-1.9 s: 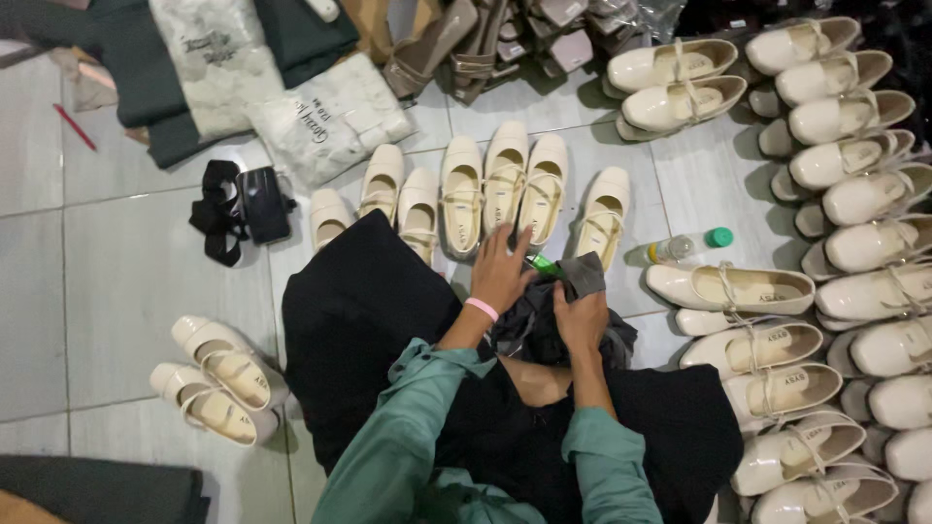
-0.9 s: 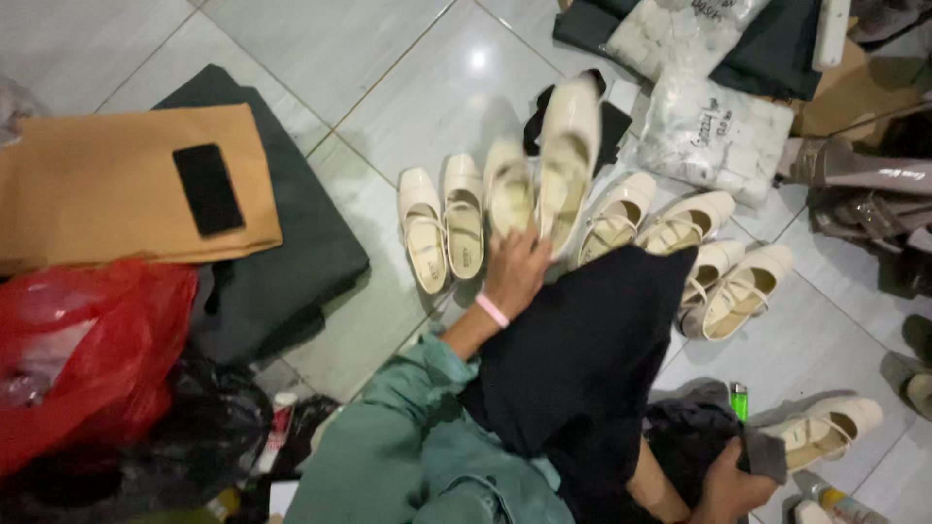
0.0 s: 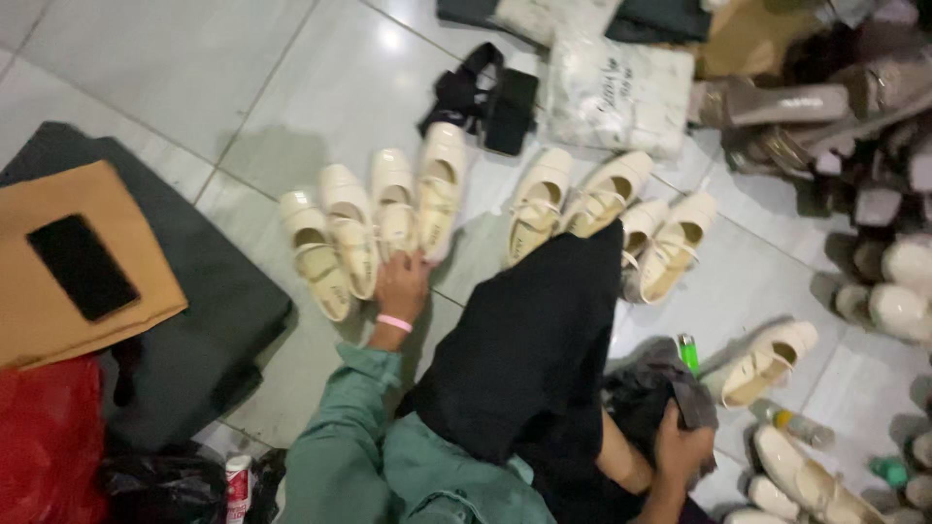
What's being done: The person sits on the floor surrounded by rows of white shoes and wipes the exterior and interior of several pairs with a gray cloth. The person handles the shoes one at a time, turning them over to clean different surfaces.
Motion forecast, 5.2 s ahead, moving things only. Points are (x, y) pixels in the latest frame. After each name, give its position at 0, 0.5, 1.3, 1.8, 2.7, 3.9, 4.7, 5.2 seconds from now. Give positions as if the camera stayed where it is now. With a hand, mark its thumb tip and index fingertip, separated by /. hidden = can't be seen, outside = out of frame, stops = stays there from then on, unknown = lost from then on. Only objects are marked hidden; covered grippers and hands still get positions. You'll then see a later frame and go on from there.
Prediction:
gray cloth: (658, 396) (681, 402) (735, 477) (743, 476) (692, 446) (665, 427) (670, 440) (679, 436)
white strap shoe: (395, 207) (371, 230) stops
white strap shoe: (440, 189) (414, 199) stops
white strap shoe: (674, 247) (674, 247) (674, 247) (674, 247) (667, 262) (205, 182) stops
white strap shoe: (762, 364) (762, 364) (762, 364) (759, 361) (700, 286) (244, 155) stops
white strap shoe: (607, 194) (607, 194) (607, 194) (607, 194) (607, 194) (607, 194) (607, 194) (582, 211)
white strap shoe: (641, 233) (641, 233) (641, 233) (641, 233) (641, 233) (641, 233) (641, 233) (621, 255)
left hand: (429, 264)/(419, 254) (636, 288)/(637, 244) (607, 483)/(609, 469) (744, 437)/(754, 427) (681, 356)/(668, 338) (365, 203)/(340, 176) (567, 281)/(563, 271) (581, 304)/(590, 285)
right hand: (672, 399)/(684, 391) (733, 420)/(734, 412) (889, 497)/(928, 518) (870, 477)/(875, 489) (861, 476)/(845, 496) (566, 313)/(559, 312) (825, 463)/(836, 479) (831, 460)/(849, 476)

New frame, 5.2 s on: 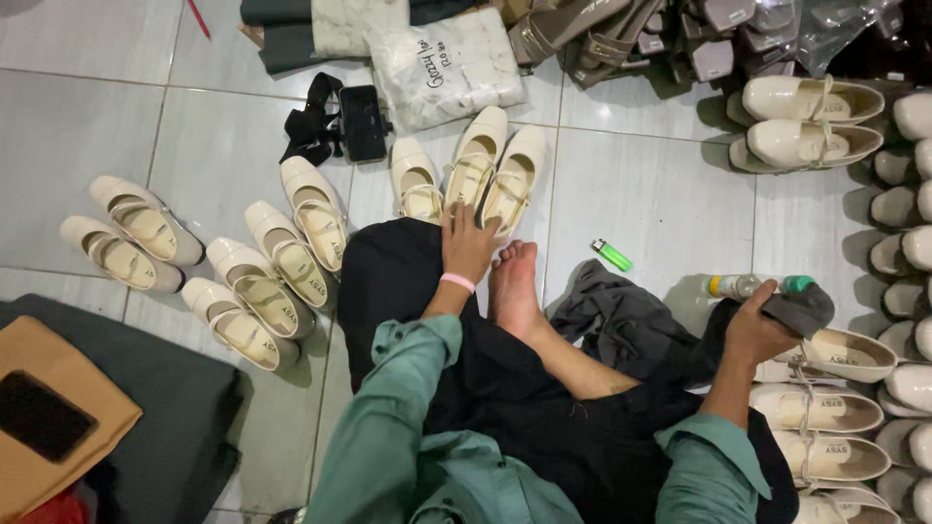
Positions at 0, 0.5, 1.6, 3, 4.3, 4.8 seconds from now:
gray cloth: (641, 323) (622, 360) (669, 325) (828, 367) (760, 372) (681, 363)
small bottle with green cap: (754, 287) (754, 287) (754, 295) (743, 300) (794, 311) (841, 344)
white strap shoe: (813, 100) (813, 100) (813, 100) (857, 109) (639, 197) (639, 197)
white strap shoe: (813, 143) (813, 143) (813, 143) (853, 167) (692, 199) (692, 199)
white strap shoe: (475, 160) (466, 210) (215, 190) stops
white strap shoe: (514, 180) (510, 205) (247, 161) stops
left hand: (499, 237)/(498, 217) (497, 261)/(494, 246) (386, 226)/(371, 219) (888, 157)/(896, 126) (607, 285)/(606, 268) (596, 307)/(598, 286)
right hand: (769, 284)/(794, 292) (532, 277)/(526, 279) (778, 289)/(804, 293) (868, 307)/(874, 311) (886, 314)/(899, 327) (912, 384)/(879, 362)

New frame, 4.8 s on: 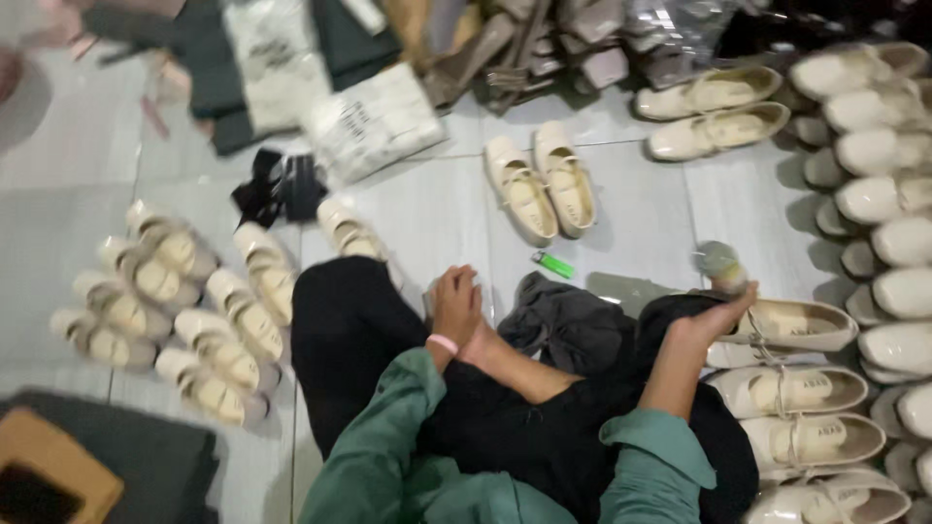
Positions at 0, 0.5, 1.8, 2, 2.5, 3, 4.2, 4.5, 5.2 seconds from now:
gray cloth: (582, 323) (570, 324) (577, 332) (574, 320) (570, 315) (555, 320) (549, 318) stops
small bottle with green cap: (721, 268) (690, 271) (608, 256) stops
white strap shoe: (520, 189) (520, 189) (489, 295) (487, 358) (474, 349) (482, 351) (475, 370) stops
left hand: (476, 292)/(471, 274) (514, 277)/(507, 253) (483, 360)/(480, 336) (486, 413)/(488, 381) (476, 330)/(499, 344) (472, 358)/(471, 305) (458, 358)/(469, 319) (458, 354)/(470, 318) (479, 367)/(455, 321)
right hand: (756, 283)/(735, 273) (711, 284)/(694, 268) (624, 320)/(622, 328) (500, 336)/(523, 359) (503, 336)/(511, 337) (532, 340)/(530, 329) (542, 370)/(547, 372) (533, 372)/(540, 372) (522, 366)/(525, 362)

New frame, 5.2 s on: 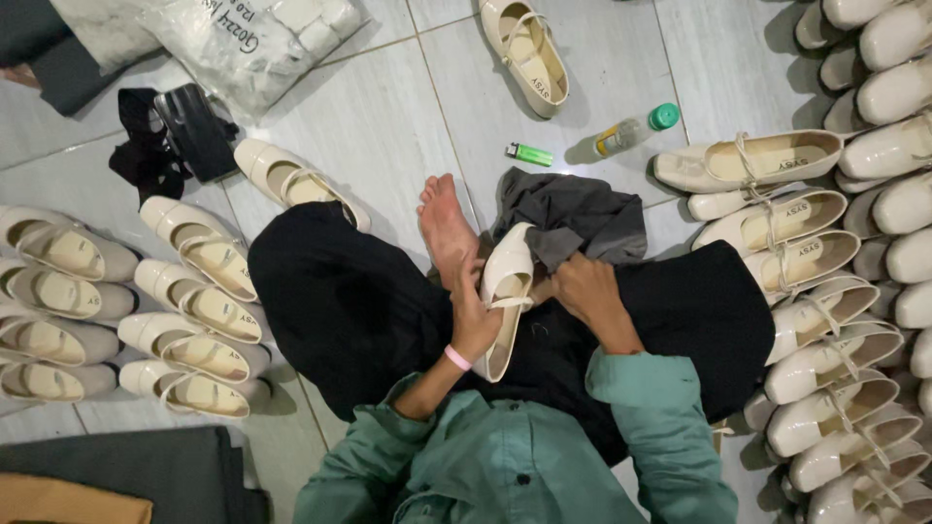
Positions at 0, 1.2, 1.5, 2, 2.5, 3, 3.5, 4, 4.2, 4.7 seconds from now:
white strap shoe: (504, 300) (514, 303) (515, 302) (506, 299) (494, 290) (498, 290) (479, 283) (489, 286) (493, 291) (503, 302)
left hand: (509, 294)/(472, 249) (524, 329)/(490, 268) (524, 328)/(490, 268) (493, 304)/(481, 259) (482, 279)/(486, 237) (480, 278)/(484, 237) (468, 269)/(468, 236) (480, 263)/(489, 239) (483, 265)/(484, 238) (493, 282)/(484, 245)
right hand: (551, 279)/(553, 274) (558, 319)/(567, 316) (560, 300)/(571, 301) (572, 267)/(577, 267) (549, 267)/(559, 267) (550, 281)/(559, 280) (558, 305)/(565, 302) (540, 243)/(556, 252) (542, 281)/(548, 273) (549, 298)/(556, 289)

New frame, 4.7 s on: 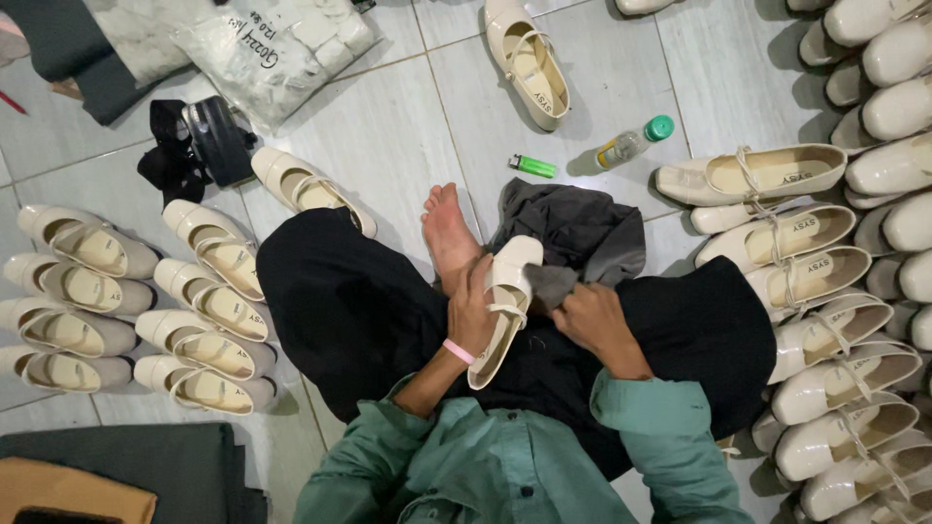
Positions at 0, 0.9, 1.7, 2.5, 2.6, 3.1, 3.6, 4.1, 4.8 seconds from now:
gray cloth: (574, 237) (570, 240) (573, 243) (571, 240) (574, 245) (554, 255) (559, 259) (559, 241) (585, 237)
white strap shoe: (504, 310) (523, 301) (531, 297) (502, 324) (504, 325) (481, 304) (486, 312) (493, 309) (523, 313)
left hand: (495, 291)/(487, 253) (512, 319)/(508, 288) (514, 314)/(519, 288) (501, 297)/(500, 263) (498, 301)/(500, 264) (459, 222)/(452, 203) (454, 226)/(443, 195) (502, 285)/(504, 268) (517, 301)/(503, 259)
right hand: (552, 309)/(559, 300) (555, 292)/(558, 283) (559, 301)/(558, 297) (561, 310)/(561, 296) (564, 316)/(565, 306) (527, 340)/(524, 323) (523, 339)/(542, 330) (536, 307)/(556, 301) (638, 156)/(678, 142)

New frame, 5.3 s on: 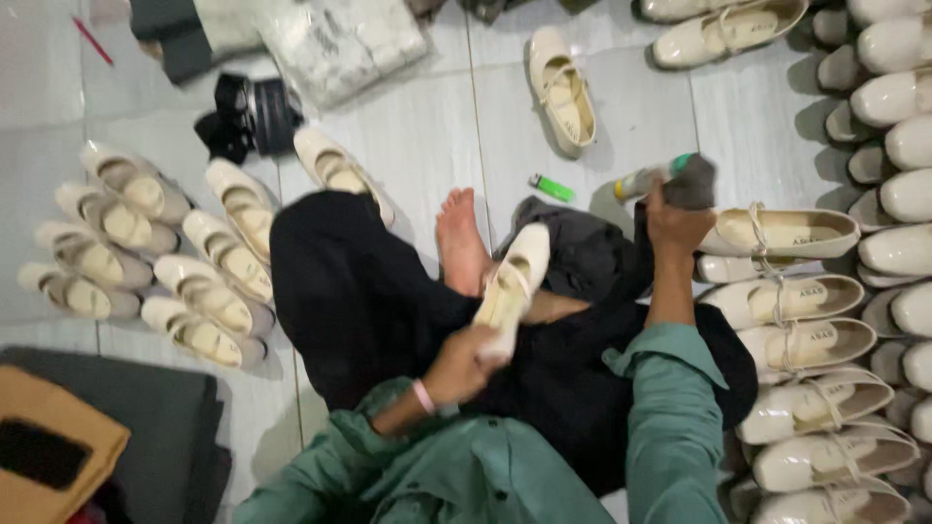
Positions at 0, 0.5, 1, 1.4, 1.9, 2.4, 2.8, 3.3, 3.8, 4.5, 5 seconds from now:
gray cloth: (590, 250) (611, 260) (611, 255) (591, 256) (575, 253) (577, 256) (576, 256) (558, 256) (559, 262) (552, 270) (548, 257)
small bottle with green cap: (648, 179) (787, 195) (745, 181) (636, 197) (632, 184) stops
white strap shoe: (513, 291) (521, 261) (506, 261) (492, 274) (489, 271) (490, 270) (493, 272) (485, 265) (488, 272) (479, 266) (496, 266)
left hand: (507, 358)/(504, 332) (490, 350)/(495, 326) (476, 347)/(482, 324) (468, 326)/(474, 307) (462, 323)/(469, 305) (464, 320)/(472, 302) (469, 322)/(475, 300) (468, 321)/(474, 302) (440, 297)/(476, 300) (431, 288)/(475, 283) (439, 276)/(496, 266)
right hand: (663, 173)/(678, 173) (801, 215)/(788, 190) (785, 207)/(767, 199) (648, 189)/(664, 201) (547, 289)/(555, 286) (539, 299)/(544, 294) (537, 301)/(546, 300) (506, 316)/(517, 316) (513, 341)/(525, 341) (512, 368)/(521, 359) (527, 319)/(524, 303)

